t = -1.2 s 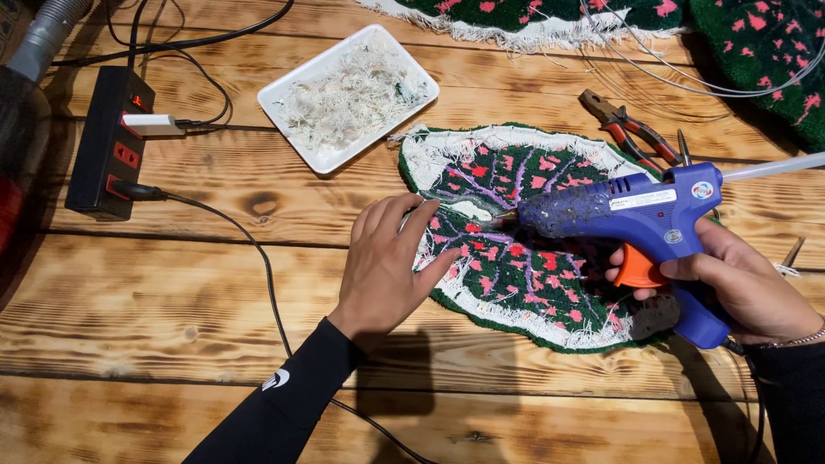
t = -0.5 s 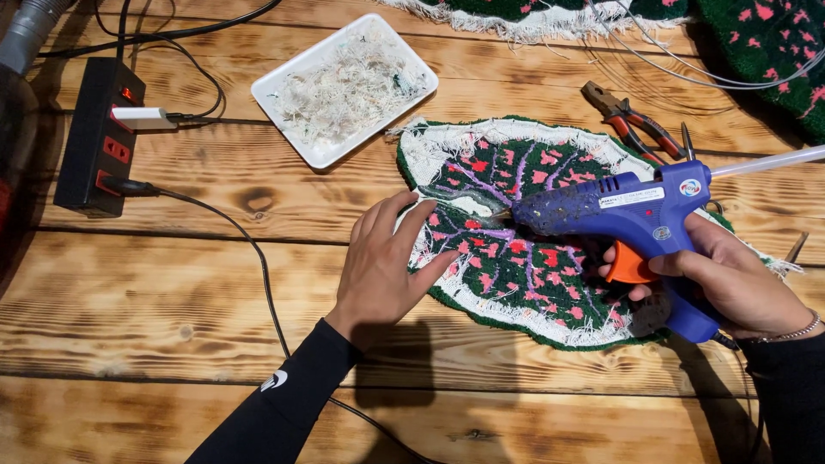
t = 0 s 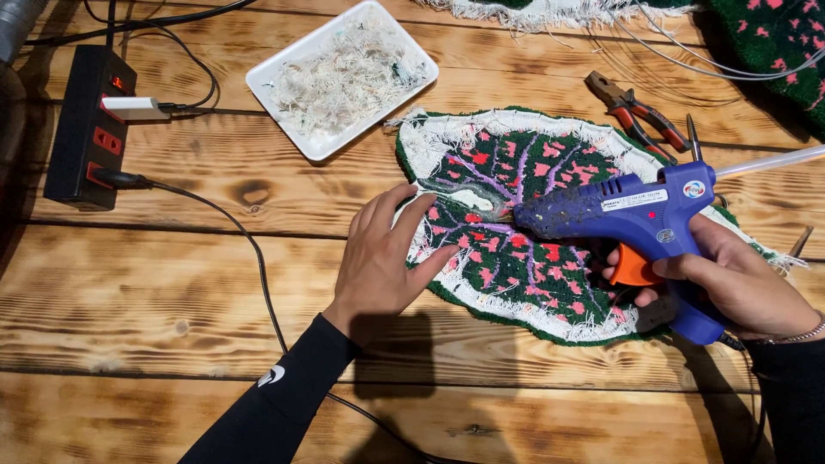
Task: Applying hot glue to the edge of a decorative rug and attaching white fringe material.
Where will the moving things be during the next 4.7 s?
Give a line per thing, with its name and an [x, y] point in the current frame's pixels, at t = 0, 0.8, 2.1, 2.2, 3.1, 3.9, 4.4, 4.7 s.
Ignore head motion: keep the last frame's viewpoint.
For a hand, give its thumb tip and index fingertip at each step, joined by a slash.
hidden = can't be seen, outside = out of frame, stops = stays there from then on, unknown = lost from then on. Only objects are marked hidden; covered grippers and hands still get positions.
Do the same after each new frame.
blue hot glue gun: [633, 215] [637, 211] [632, 209] [634, 210] [641, 209] [648, 203] [656, 187] [673, 176]
right hand: [661, 266]/[642, 238] [665, 262]/[646, 229] [665, 254]/[643, 227] [663, 256]/[642, 227] [670, 258]/[648, 228] [676, 254]/[657, 230] [686, 237]/[668, 210] [698, 237]/[659, 202]

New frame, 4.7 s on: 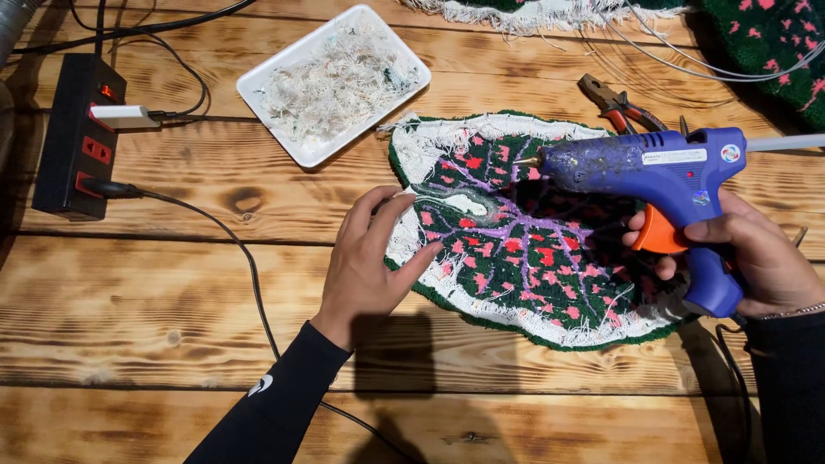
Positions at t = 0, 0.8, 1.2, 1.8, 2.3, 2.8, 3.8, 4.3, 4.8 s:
blue hot glue gun: [664, 174] [678, 183] [669, 182] [531, 62] [500, 32] [538, 60] [593, 234] [557, 235] [553, 237]
left hand: [436, 248]/[410, 197] [507, 209]/[487, 211] [452, 211]/[447, 209] [323, 74]/[326, 66] [282, 15]/[263, 29] [264, 18]/[287, 21] [409, 221]/[412, 210] stops
right hand: [689, 235]/[651, 200] [705, 243]/[663, 207] [694, 238]/[655, 204] [557, 104]/[520, 82] [521, 66]/[487, 59] [582, 97]/[526, 90] [599, 272]/[569, 254] [560, 253]/[537, 262] [553, 255]/[533, 264]

